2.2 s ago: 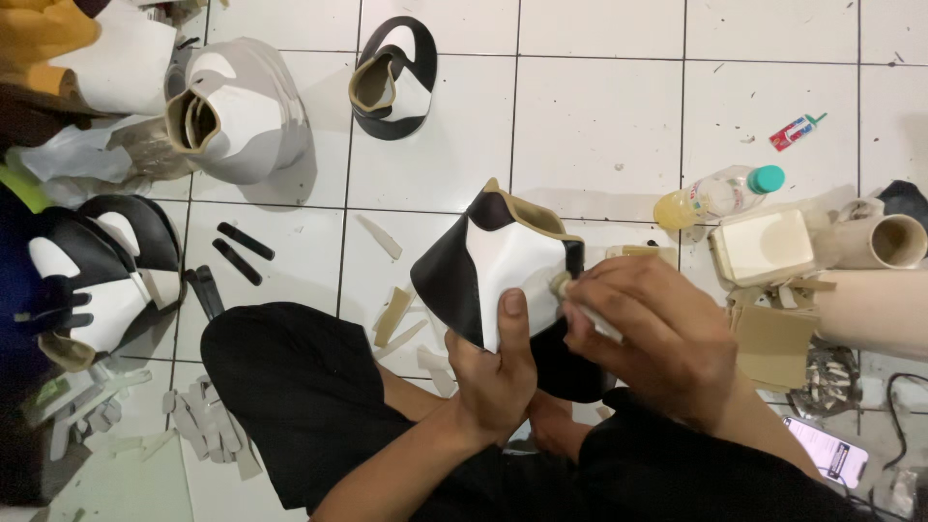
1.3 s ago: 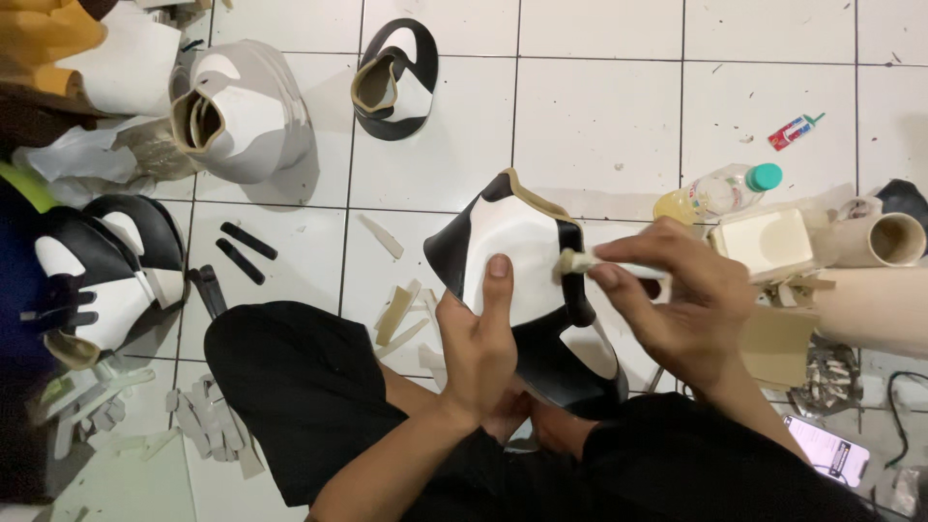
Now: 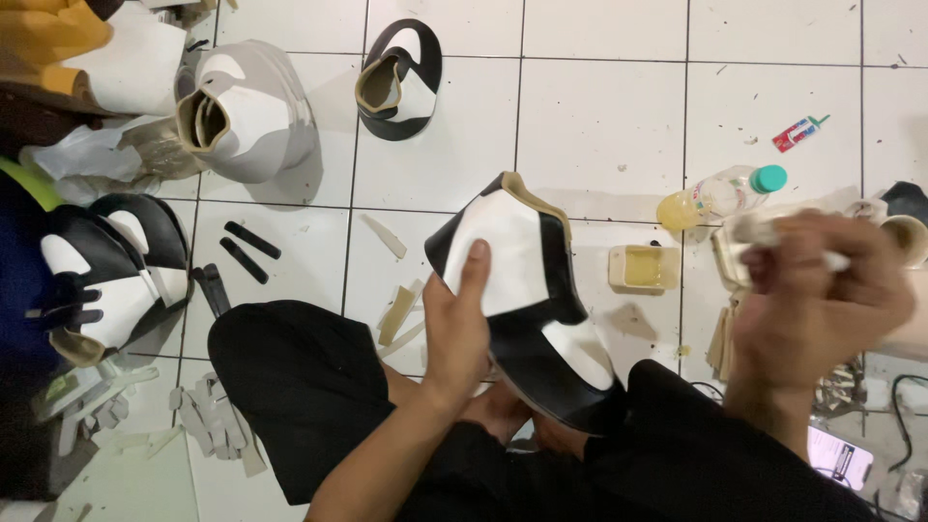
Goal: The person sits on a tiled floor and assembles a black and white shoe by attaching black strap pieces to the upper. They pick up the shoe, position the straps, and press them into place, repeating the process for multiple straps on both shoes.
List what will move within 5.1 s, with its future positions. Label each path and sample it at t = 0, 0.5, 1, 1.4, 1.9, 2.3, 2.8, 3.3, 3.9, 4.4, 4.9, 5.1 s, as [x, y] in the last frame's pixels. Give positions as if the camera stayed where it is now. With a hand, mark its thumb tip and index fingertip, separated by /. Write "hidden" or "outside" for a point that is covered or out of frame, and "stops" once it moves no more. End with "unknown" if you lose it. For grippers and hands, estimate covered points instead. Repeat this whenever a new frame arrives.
black and white shoe upper: [522, 297] [454, 269] [465, 278] [468, 275] [481, 268] [498, 246] [509, 248] [516, 250] stops
white-handled glue brush: [786, 244] [680, 271] [667, 265] [679, 302] [676, 305] [794, 272] [599, 303] [585, 315] [574, 313] [639, 293] [592, 300] [595, 292]
left hand: [478, 248]/[494, 251] [426, 269]/[424, 222] [430, 285]/[432, 234] [440, 292]/[439, 235] [464, 291]/[455, 230] [513, 300]/[505, 246] [555, 323]/[553, 274] [559, 325]/[570, 297] [555, 324]/[568, 296] [560, 318]/[554, 269] [560, 322]/[560, 277] [563, 320]/[563, 273]
right hand: [805, 231]/[790, 242] [671, 276]/[677, 272] [660, 274]/[664, 269] [674, 306]/[681, 301] [671, 313]/[682, 309] [787, 274]/[807, 271] [591, 300]/[611, 303] [576, 312]/[595, 313] [561, 314]/[575, 314] [627, 285]/[635, 278] [575, 295]/[575, 287] [580, 291]/[585, 282]

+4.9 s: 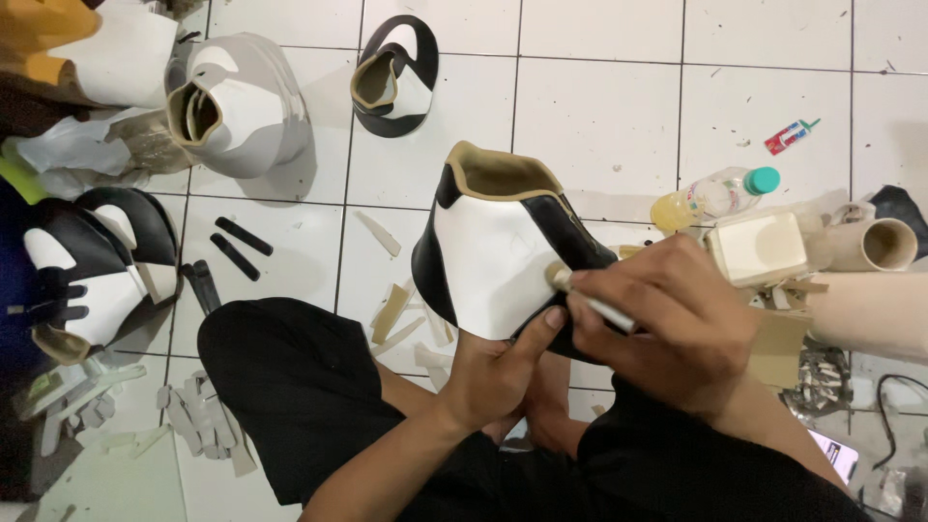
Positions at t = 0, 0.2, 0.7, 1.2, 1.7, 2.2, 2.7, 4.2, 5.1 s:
black and white shoe upper: [515, 251] [515, 252] [499, 268] [449, 240] [489, 285] [509, 222] [477, 79] [479, 95] [479, 95]
white-handled glue brush: [592, 299] [595, 291] [798, 249] [678, 249] [538, 274] [517, 193] [480, 143] [638, 306] [636, 305]
black scissors: [526, 274] [526, 274] [526, 274] [526, 274] [526, 274] [526, 274] [526, 274] [526, 274] [562, 197]
bunch of pale material scraps: [405, 322] [405, 322] [405, 322] [405, 322] [405, 322] [405, 322] [405, 322] [405, 322] [425, 368]
left hand: [557, 321]/[558, 276] [561, 319]/[561, 271] [493, 295]/[476, 242] [473, 282]/[468, 247] [537, 328]/[538, 318] [523, 361]/[505, 303] [398, 355]/[392, 333] [425, 276]/[401, 249] [481, 381]/[435, 311]
right hand: [574, 293]/[575, 286] [579, 290]/[584, 281] [796, 258]/[806, 245] [692, 261]/[666, 247] [532, 291]/[520, 289] [510, 207]/[497, 198] [470, 159]/[483, 151] [630, 323]/[642, 328] [551, 231]/[576, 217]

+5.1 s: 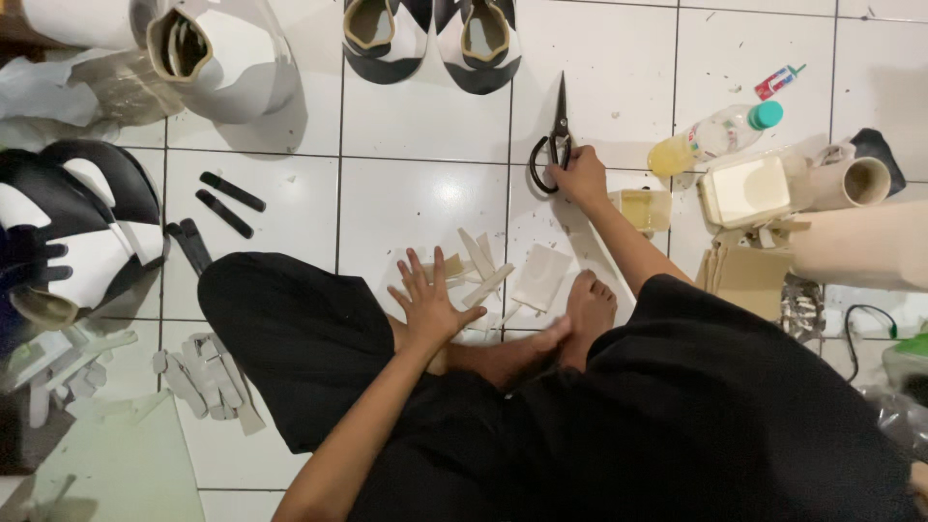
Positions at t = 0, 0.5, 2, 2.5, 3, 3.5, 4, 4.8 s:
black and white shoe upper: [386, 35] [386, 35] [386, 35] [386, 35] [386, 35] [386, 35] [386, 35] [383, 9]
black strap piece: [232, 191] [232, 191] [232, 191] [232, 191] [212, 179] [356, 209] [508, 217] [546, 235]
bunch of pale material scraps: [471, 276] [487, 285] [528, 271] [570, 274] stops
left hand: [487, 321]/[439, 256] [456, 336]/[459, 241] [543, 274]/[524, 259] [331, 235]/[328, 223] [250, 179]/[204, 192] [396, 230]/[386, 213] [524, 226]/[516, 208] [372, 25]/[343, 41]
right hand: [550, 174]/[573, 160] [527, 317]/[529, 238] [544, 263]/[541, 257] [571, 290]/[574, 281] [509, 282]/[508, 281] [506, 248]/[496, 254] [504, 198]/[502, 185] [525, 224]/[518, 225]

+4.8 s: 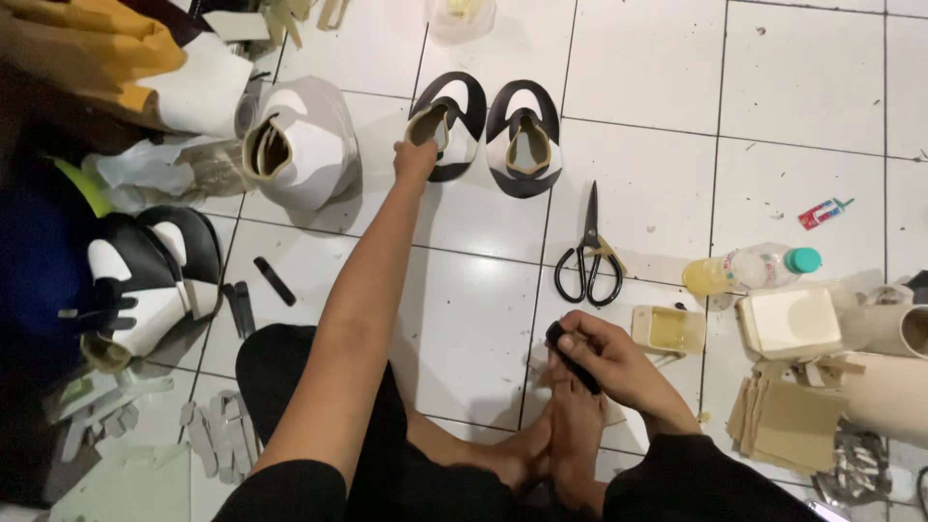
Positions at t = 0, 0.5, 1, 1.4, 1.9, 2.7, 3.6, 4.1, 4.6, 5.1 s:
black and white shoe upper: [447, 126] [479, 210] [573, 264] [537, 297] [479, 293] [517, 327] [441, 352] [486, 344] [510, 359] [526, 366]
black strap piece: [573, 358] [566, 323] [610, 403] [619, 389] [671, 346] [609, 399] [705, 387] [654, 380] [601, 430] [594, 433]
left hand: [435, 142]/[408, 150] [441, 315]/[421, 281] [460, 374]/[470, 326] [408, 401]/[476, 333] [454, 363]/[468, 389] [498, 395]/[520, 382] [377, 356]/[445, 316] [434, 386]/[464, 345] [484, 405]/[508, 371] [522, 447]/[531, 459]
right hand: [552, 348]/[544, 347] [562, 325]/[564, 324] [615, 428]/[606, 405] [635, 407]/[618, 401] [683, 357]/[669, 341] [615, 428]/[626, 392] [733, 384]/[679, 367] [680, 412]/[682, 339] [605, 445]/[613, 437] [604, 449]/[619, 443]

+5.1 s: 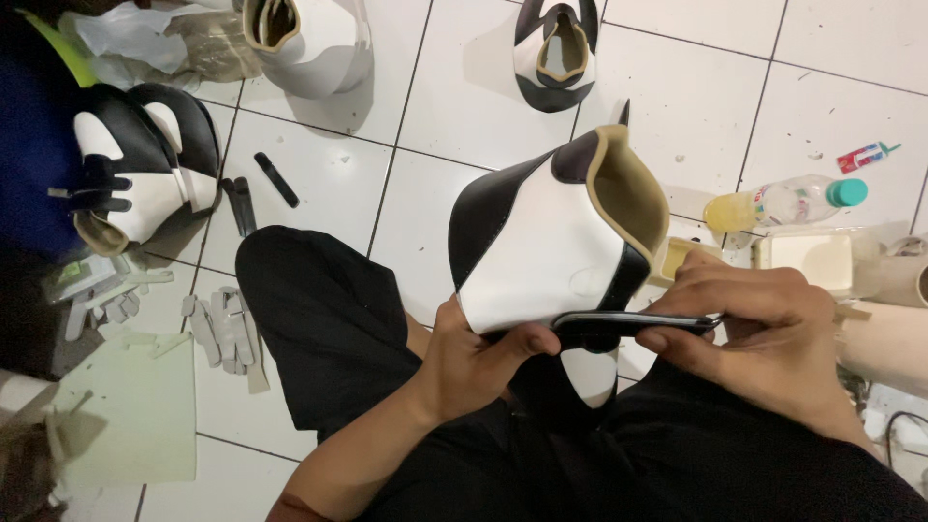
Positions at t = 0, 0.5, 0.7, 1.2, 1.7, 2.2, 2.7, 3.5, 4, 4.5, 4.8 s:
black and white shoe upper: [554, 264] [555, 270] [552, 270] [554, 274] [558, 272] [555, 271] [556, 273] [549, 278] [544, 274] [627, 257] [612, 254]
black strap piece: [632, 323] [636, 317] [634, 312] [634, 310] [634, 307] [636, 308] [638, 308] [618, 304] [577, 311] [702, 310] [655, 279]
left hand: [550, 336]/[554, 352] [558, 340]/[551, 343] [575, 344]/[557, 337] [545, 316]/[537, 344] [556, 320]/[537, 338] [562, 327]/[562, 336] [564, 323]/[553, 332] [556, 312]/[550, 283] [466, 329]/[568, 227] [335, 229]/[508, 183] [632, 263]/[607, 266]
right hand: [640, 341]/[655, 337] [642, 331]/[654, 326] [638, 329]/[650, 324] [641, 327]/[648, 316] [637, 325]/[651, 317] [640, 323]/[652, 321] [642, 325]/[652, 316] [624, 329]/[634, 316] [654, 311]/[655, 298] [711, 333]/[718, 307] [660, 294]/[668, 275]

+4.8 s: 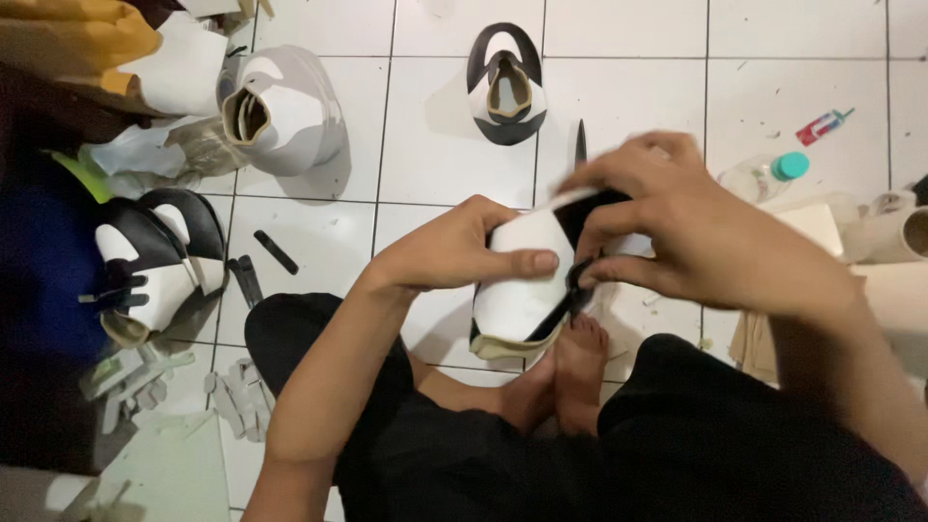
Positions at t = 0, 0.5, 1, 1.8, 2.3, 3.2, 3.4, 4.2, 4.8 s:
black and white shoe upper: [539, 268] [555, 231] [560, 214] [552, 222] [552, 222] [547, 223] [547, 220] [546, 213] [532, 216]
left hand: [554, 273]/[543, 279] [529, 264]/[547, 246] [532, 261]/[551, 246] [533, 267]/[560, 242] [539, 271]/[556, 259] [538, 282]/[555, 264] [563, 303]/[567, 256] [547, 266]/[560, 247] [554, 299]/[555, 254]
right hand: [586, 296]/[591, 278] [579, 310]/[608, 274] [575, 315]/[592, 280] [581, 314]/[602, 299] [580, 308]/[599, 293] [566, 324]/[573, 305] [563, 325]/[572, 300] [571, 311]/[576, 262] [572, 311]/[573, 274]

